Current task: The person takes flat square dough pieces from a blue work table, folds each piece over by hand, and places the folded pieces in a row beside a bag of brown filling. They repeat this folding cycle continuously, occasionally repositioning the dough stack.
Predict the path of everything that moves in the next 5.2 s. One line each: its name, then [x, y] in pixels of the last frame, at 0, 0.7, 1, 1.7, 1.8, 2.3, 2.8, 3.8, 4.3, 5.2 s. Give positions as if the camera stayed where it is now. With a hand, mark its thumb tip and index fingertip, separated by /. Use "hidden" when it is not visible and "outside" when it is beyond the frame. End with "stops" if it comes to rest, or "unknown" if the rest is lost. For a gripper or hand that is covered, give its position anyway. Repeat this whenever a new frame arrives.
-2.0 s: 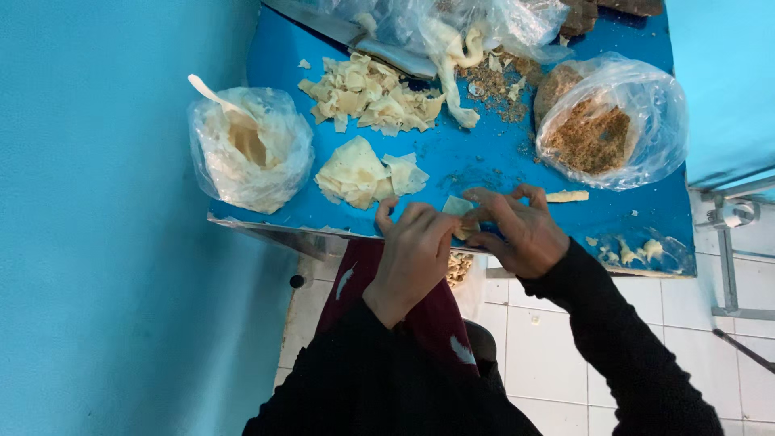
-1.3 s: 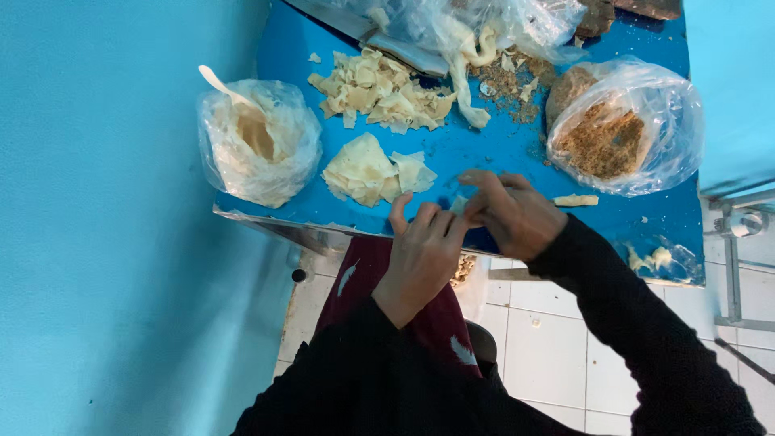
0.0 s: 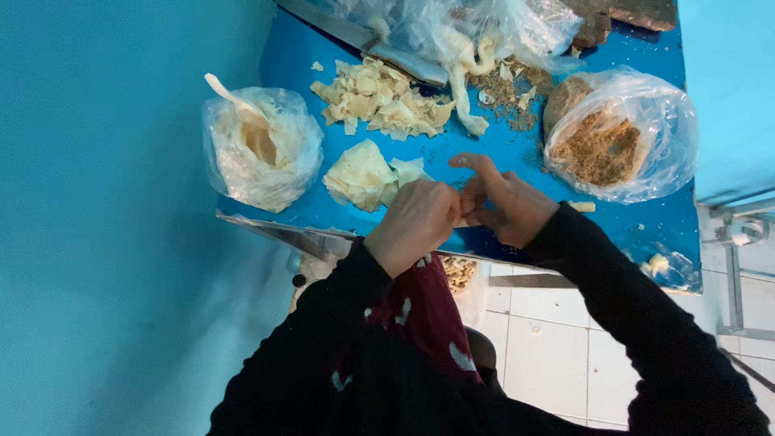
square dough wrapper: [464, 220] [466, 216] [485, 203] [486, 201] [525, 205] [562, 228] stops
square dough wrapper: [409, 172] [409, 172] [409, 172] [409, 172] [433, 147] [477, 176] [454, 219] [585, 278] [585, 278] [467, 246]
left hand: [453, 209]/[451, 215] [452, 232]/[452, 224] [466, 240]/[459, 230] [414, 143]/[414, 145] [422, 137]/[416, 138] [465, 177]/[465, 156] [439, 211]/[449, 200] [529, 276]/[552, 256] [521, 317]/[536, 301] [430, 279]/[440, 264]
right hand: [473, 217]/[456, 162] [485, 228]/[485, 181] [518, 220]/[511, 194] [492, 207]/[514, 148] [532, 210]/[567, 162] [504, 199]/[542, 147] [484, 217]/[525, 163] [713, 291]/[703, 259] [767, 365]/[721, 323] [493, 238]/[460, 220]

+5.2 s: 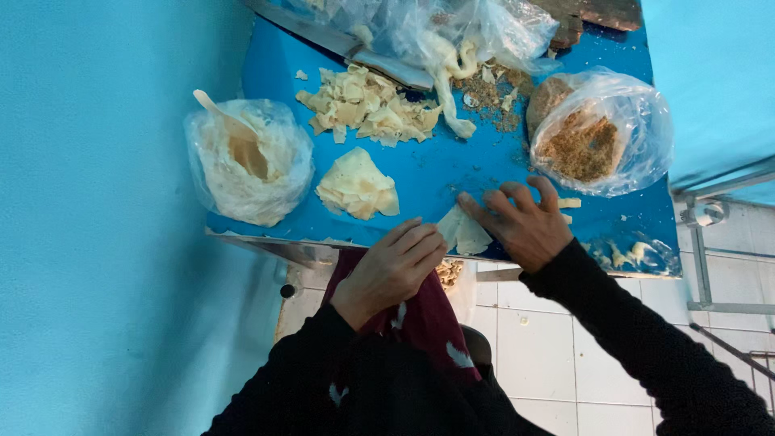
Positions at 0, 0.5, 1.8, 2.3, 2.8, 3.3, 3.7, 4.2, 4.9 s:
square dough wrapper: [464, 230] [444, 248] [444, 248] [444, 248] [448, 255] [444, 260] [444, 256] [439, 256] [433, 251]
left hand: [430, 263]/[442, 245] [421, 281]/[441, 259] [414, 271]/[404, 265] [402, 276]/[396, 272] [420, 274]/[414, 277] [407, 300]/[419, 282] [412, 293]/[425, 280] [415, 289]/[422, 277] [417, 282]/[425, 271]
right hand: [496, 215]/[461, 197] [586, 195]/[567, 180] [511, 209]/[527, 177] [434, 278]/[424, 265] [463, 274]/[467, 244] [457, 281]/[451, 250] [457, 273]/[452, 243] [450, 281]/[440, 250] [432, 272]/[424, 240]

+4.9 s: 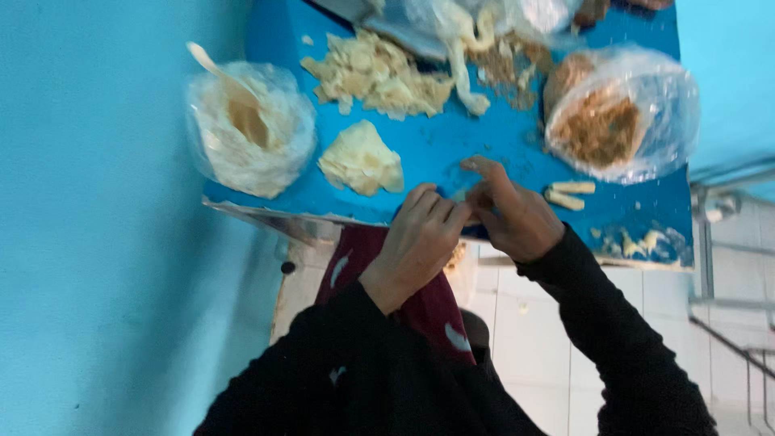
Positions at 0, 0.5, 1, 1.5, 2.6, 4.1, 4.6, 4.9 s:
square dough wrapper: [464, 203] [456, 217] [433, 215] [428, 224] [421, 213] hidden [491, 233] [491, 233]
square dough wrapper: hidden hidden hidden hidden hidden [398, 185] [386, 221] [401, 231]
stack of dough wrappers: [361, 159] [361, 159] [361, 159] [361, 159] [361, 159] [317, 160] [287, 204] [287, 204]
left hand: [450, 225]/[463, 210] [446, 214]/[446, 219] [412, 236]/[416, 228] [406, 235]/[406, 229] [314, 206]/[298, 170] [265, 121]/[266, 112] [372, 252]/[385, 214] [383, 261]/[407, 241]
right hand: [472, 212]/[470, 163] [463, 224]/[460, 175] [439, 237]/[439, 207] [441, 236]/[430, 200] [419, 231]/[416, 175] [404, 158]/[419, 105] [442, 238]/[423, 203] [596, 292]/[603, 258]

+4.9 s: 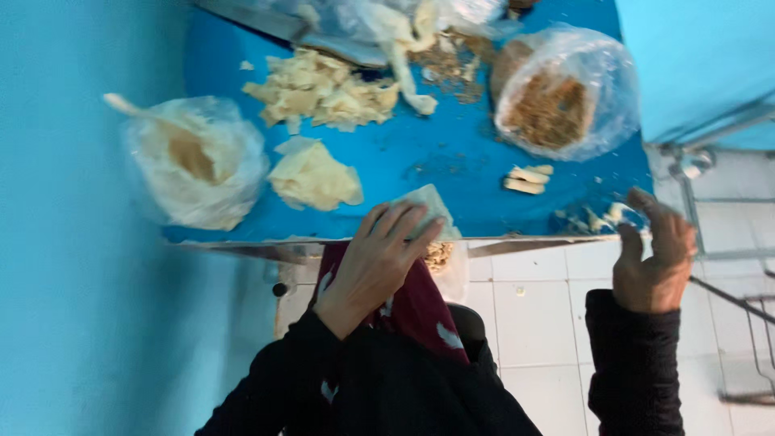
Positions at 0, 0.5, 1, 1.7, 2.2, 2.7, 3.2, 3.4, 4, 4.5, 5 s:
square dough wrapper: [430, 212] [428, 245] [378, 272] [399, 249] [422, 245] [422, 245] [422, 245] [422, 245] [410, 237] [415, 241] [419, 239]
left hand: [416, 245]/[438, 221] [436, 275]/[440, 247] [352, 293]/[360, 277] [376, 270]/[383, 255] [397, 264]/[396, 250] [401, 262]/[399, 250] [402, 270]/[399, 258] [400, 271]/[396, 261] [394, 264]/[389, 258] [391, 262]/[390, 259] [399, 274]/[400, 258]
right hand: [625, 239]/[627, 204] [636, 273]/[591, 241] [512, 283]/[462, 256] [426, 244]/[405, 231] [505, 166]/[488, 150] [511, 171]/[516, 138] [510, 173]/[502, 147] [503, 172]/[511, 145] [427, 257]/[406, 240] [434, 262]/[435, 240] [441, 268]/[425, 261]

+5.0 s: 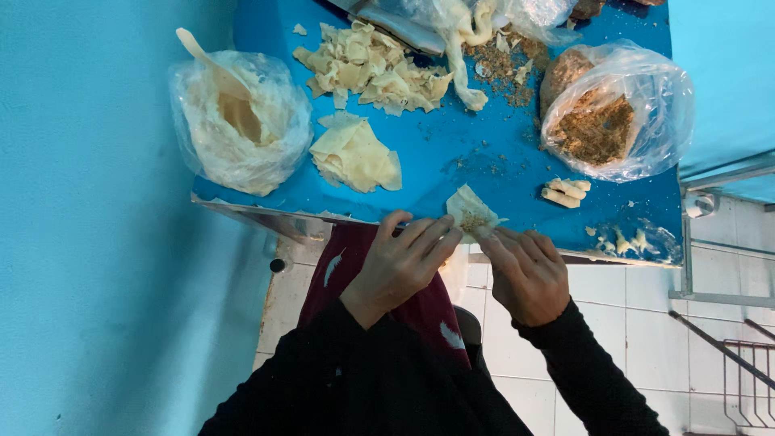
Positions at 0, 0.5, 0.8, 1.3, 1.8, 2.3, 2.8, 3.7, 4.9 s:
square dough wrapper: [472, 212] [470, 211] [472, 207] [471, 208] [467, 212] [463, 227] [451, 226] [541, 233] hidden
stack of dough wrappers: [355, 153] [355, 153] [355, 153] [355, 153] [355, 153] [355, 153] [355, 153] [359, 170] [359, 174]
left hand: [448, 249]/[456, 227] [454, 241]/[462, 226] [459, 220]/[467, 218] [459, 227]/[463, 224] [456, 224]/[454, 220] [448, 250]/[450, 242] [437, 274]/[423, 258] [361, 169]/[354, 165] [450, 213]/[449, 193]
right hand: [498, 250]/[487, 236] [487, 247]/[507, 198] [488, 231]/[494, 164] [481, 230]/[485, 190] [484, 232]/[484, 191] [485, 243]/[490, 197] [488, 266]/[468, 228] [547, 239]/[584, 199] [511, 235]/[545, 185]

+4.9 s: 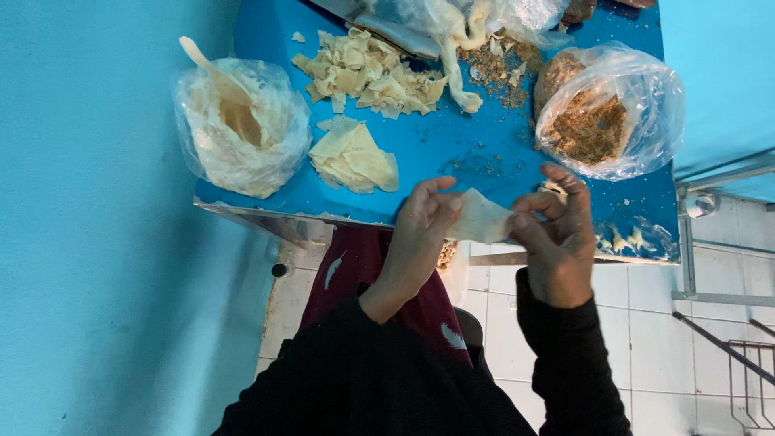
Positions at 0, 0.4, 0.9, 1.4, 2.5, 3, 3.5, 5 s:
square dough wrapper: [480, 218] [461, 215] [469, 219] [469, 219] [469, 219] [469, 219] [475, 222] [479, 220]
left hand: [457, 201]/[455, 182] [450, 210]/[454, 187] [466, 236]/[478, 217] [457, 232]/[467, 211] [445, 254]/[456, 240] [443, 244]/[452, 232] [450, 245]/[461, 231] [459, 244]/[465, 230]
right hand: [518, 222]/[551, 171] [494, 210]/[512, 157] [702, 287]/[665, 251] [698, 274]/[653, 245] [531, 250]/[494, 226] [504, 208]/[483, 194] [516, 225]/[490, 225] [617, 161]/[613, 137]

